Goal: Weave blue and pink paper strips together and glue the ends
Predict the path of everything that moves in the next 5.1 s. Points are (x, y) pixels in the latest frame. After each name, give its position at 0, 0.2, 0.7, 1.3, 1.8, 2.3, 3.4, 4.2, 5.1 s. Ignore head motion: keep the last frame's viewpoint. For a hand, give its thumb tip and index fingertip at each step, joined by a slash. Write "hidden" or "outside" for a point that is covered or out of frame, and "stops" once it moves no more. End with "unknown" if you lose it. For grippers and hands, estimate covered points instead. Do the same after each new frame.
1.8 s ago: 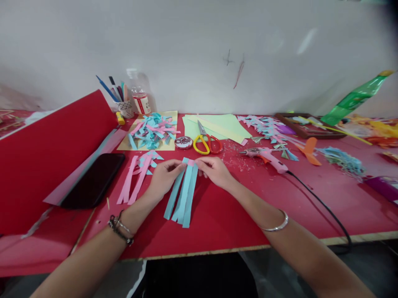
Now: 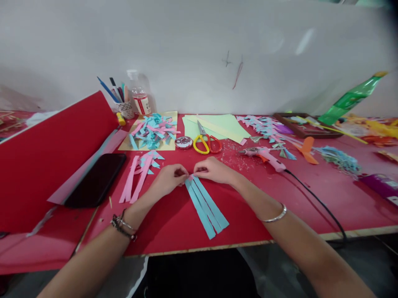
woven blue and pink paper strips: (203, 203) (205, 204) (205, 213) (206, 211) (206, 211) (205, 212) (206, 207) (205, 202) (204, 201)
left hand: (188, 177)/(187, 178) (188, 180)/(188, 181) (183, 198)/(186, 196) (179, 203)/(184, 197) (181, 203)/(185, 198) (181, 204)/(182, 200) (192, 223)/(198, 216) (192, 221)/(195, 204) (193, 215)/(194, 211)
right hand: (193, 175)/(196, 178) (193, 177)/(196, 179) (194, 182)/(196, 183) (191, 164)/(197, 166) (194, 166)/(199, 167) (203, 159)/(199, 155) (203, 211)/(195, 204) (210, 214)/(204, 206) (207, 211)/(203, 210)

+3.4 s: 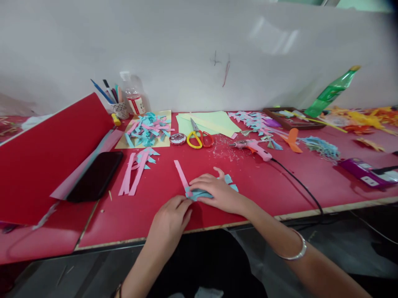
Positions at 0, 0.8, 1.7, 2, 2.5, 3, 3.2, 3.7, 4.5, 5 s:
left hand: (187, 209)/(193, 203) (187, 208)/(189, 193) (188, 202)/(188, 199) (188, 205)/(190, 199) (189, 201)/(189, 200) (190, 201)/(189, 200) (190, 202)/(189, 199) (190, 202)/(189, 201) (188, 202)/(192, 199) (187, 210)/(193, 200)
right hand: (197, 198)/(189, 192) (203, 200)/(197, 194) (200, 198)/(196, 198) (202, 198)/(199, 194) (202, 200)/(199, 193) (204, 191)/(200, 194) (206, 191)/(201, 195) (200, 194)/(201, 195) (202, 190)/(205, 194) (200, 192)/(198, 187)

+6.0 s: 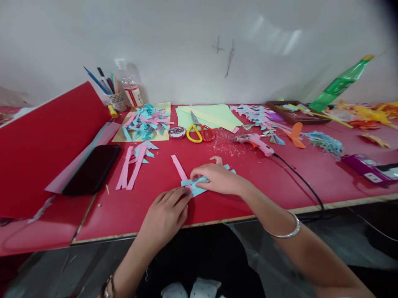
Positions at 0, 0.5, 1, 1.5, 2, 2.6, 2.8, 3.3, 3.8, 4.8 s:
right hand: (196, 184)/(194, 183) (199, 179)/(194, 182) (202, 180)/(198, 182) (203, 181)/(199, 183) (213, 182)/(211, 181) (214, 178)/(214, 178) (214, 177)/(217, 182) (217, 176)/(223, 182) (213, 178)/(207, 168) (199, 186)/(193, 177)

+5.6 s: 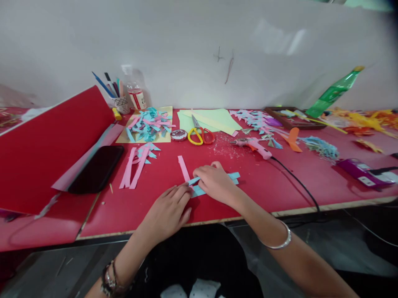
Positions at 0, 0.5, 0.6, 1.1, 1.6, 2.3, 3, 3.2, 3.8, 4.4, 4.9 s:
woven blue and pink paper strips: (198, 188) (200, 189) (200, 189) (200, 189) (201, 189) (203, 187) stops
left hand: (188, 207)/(193, 195) (189, 207)/(194, 196) (188, 207)/(194, 196) (188, 207)/(194, 196) (187, 206)/(192, 196) (187, 207)/(194, 195) (189, 203)/(192, 193) (188, 202)/(192, 194) (191, 201)/(193, 193) (193, 191)/(192, 187) (192, 191)/(193, 189)
right hand: (200, 179)/(196, 180) (196, 178)/(191, 181) (196, 179)/(191, 181) (196, 180)/(192, 181) (197, 180)/(191, 181) (204, 178)/(200, 177) (237, 170)/(229, 168) (222, 184)/(218, 178) (218, 184)/(211, 183) (216, 183)/(218, 172) (220, 179)/(220, 172)

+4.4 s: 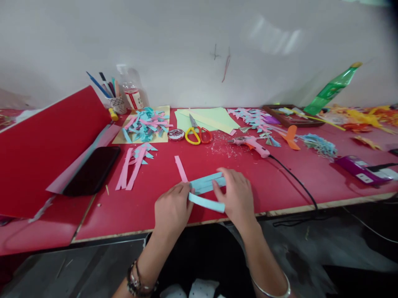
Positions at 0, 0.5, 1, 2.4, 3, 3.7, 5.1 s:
right hand: (214, 183)/(216, 171) (218, 179)/(218, 172) (220, 177)/(218, 178) (211, 172)/(206, 167) (216, 176)/(213, 178) (213, 171)/(210, 163) (202, 179)/(194, 173)

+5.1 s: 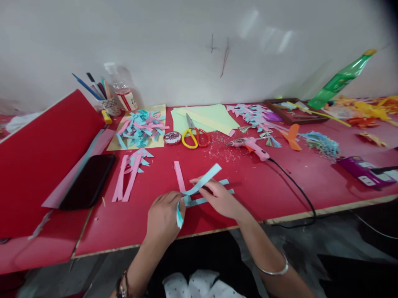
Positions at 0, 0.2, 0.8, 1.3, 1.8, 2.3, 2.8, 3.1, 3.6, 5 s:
woven blue and pink paper strips: (195, 192) (195, 193) (192, 195) (189, 200) (188, 200) (189, 199) (190, 199) (192, 199) (195, 197) (205, 194)
left hand: (181, 198)/(186, 201) (181, 198)/(185, 201) (177, 195)/(178, 196) (178, 196)/(175, 201) (186, 195)/(177, 201) (178, 191)/(175, 200) (179, 192)/(175, 202) (180, 193)/(176, 203) (180, 193)/(178, 201) (186, 206)/(187, 201)
right hand: (199, 190)/(190, 183) (197, 191)/(186, 183) (195, 191)/(183, 187) (188, 194)/(184, 192) (185, 197)/(183, 192) (192, 190)/(183, 188) (194, 190)/(184, 187) (196, 184)/(186, 185) (201, 162)/(191, 164) (237, 182)/(232, 171)

